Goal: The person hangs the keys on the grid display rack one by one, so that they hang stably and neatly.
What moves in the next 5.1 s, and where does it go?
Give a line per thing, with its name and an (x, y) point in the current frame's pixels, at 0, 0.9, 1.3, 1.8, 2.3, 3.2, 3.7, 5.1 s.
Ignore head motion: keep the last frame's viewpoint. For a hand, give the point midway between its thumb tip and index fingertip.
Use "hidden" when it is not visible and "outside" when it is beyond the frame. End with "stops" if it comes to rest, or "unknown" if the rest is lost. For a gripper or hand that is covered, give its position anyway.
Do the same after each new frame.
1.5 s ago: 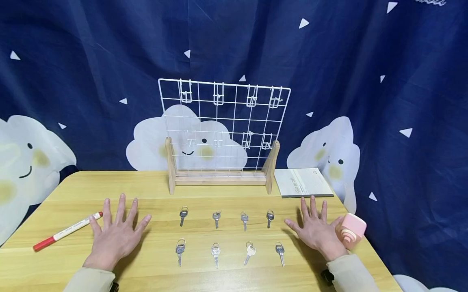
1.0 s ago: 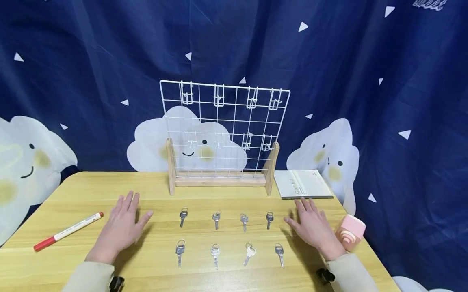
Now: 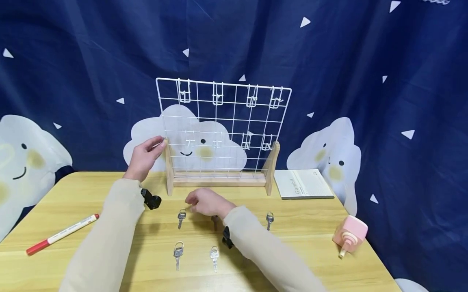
silver key with ring: (181, 217) (181, 220) (186, 206) (189, 170) (188, 137) (183, 112) (185, 106) (185, 105)
right hand: (186, 207) (183, 212) (182, 202) (186, 164) (185, 127) (181, 98) (182, 91) (209, 186)

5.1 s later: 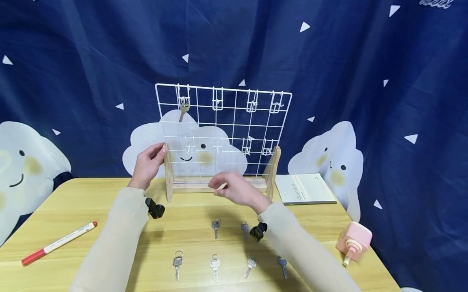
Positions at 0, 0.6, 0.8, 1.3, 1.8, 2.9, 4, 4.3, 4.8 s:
silver key with ring: (216, 227) (216, 227) (215, 227) (215, 228) (218, 215) (216, 181) (218, 135) (217, 128) (217, 116)
right hand: (209, 191) (217, 219) (217, 223) (217, 222) (216, 211) (216, 174) (219, 124) (219, 117) (220, 102)

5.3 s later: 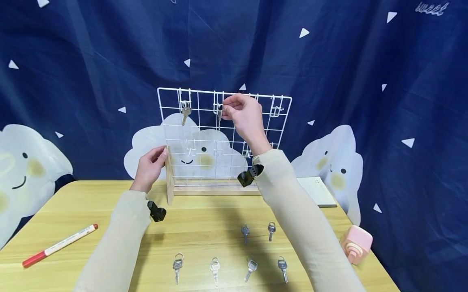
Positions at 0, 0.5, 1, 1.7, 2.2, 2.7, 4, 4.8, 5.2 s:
silver key with ring: (245, 233) (245, 233) (245, 233) (245, 233) (245, 233) (245, 233) (246, 217) (249, 187) (250, 169)
right hand: (221, 105) (226, 125) (235, 168) (244, 208) (244, 222) (244, 226) (247, 211) (250, 181) (251, 163)

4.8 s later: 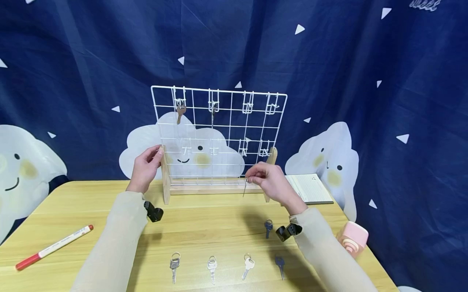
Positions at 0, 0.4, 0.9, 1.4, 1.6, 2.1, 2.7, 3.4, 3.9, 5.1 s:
silver key with ring: (245, 186) (246, 167) (247, 145) (252, 120) (251, 117) stops
right hand: (246, 180) (247, 161) (249, 135) (254, 110) (255, 104) (253, 106) (257, 139) (264, 203) (267, 218) (270, 220)

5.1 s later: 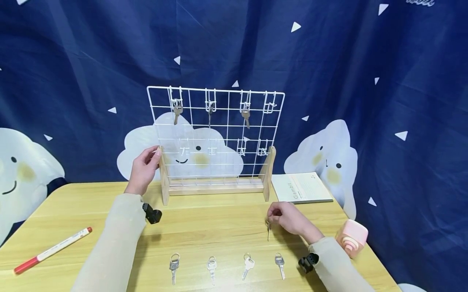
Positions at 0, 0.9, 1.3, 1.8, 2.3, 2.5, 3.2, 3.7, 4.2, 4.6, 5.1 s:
silver key with ring: (268, 229) (266, 194) (265, 178) (267, 153) (271, 127) (274, 121) (274, 116) (268, 113) stops
right hand: (270, 220) (266, 187) (266, 170) (269, 145) (274, 116) (276, 110) (277, 104) (280, 114) (272, 145) (244, 180) (212, 218)

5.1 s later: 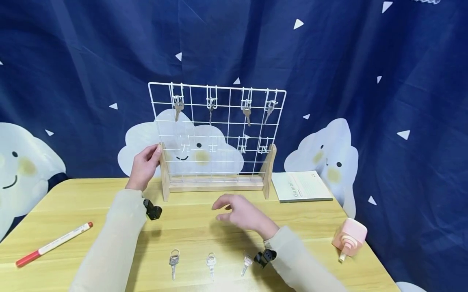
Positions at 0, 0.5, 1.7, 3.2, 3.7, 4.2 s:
silver square-headed key with ring: (174, 262) (174, 262) (174, 263) (189, 206) (184, 184) (182, 165)
right hand: (212, 215) (183, 238) (173, 257) (187, 200) (182, 177) (182, 158)

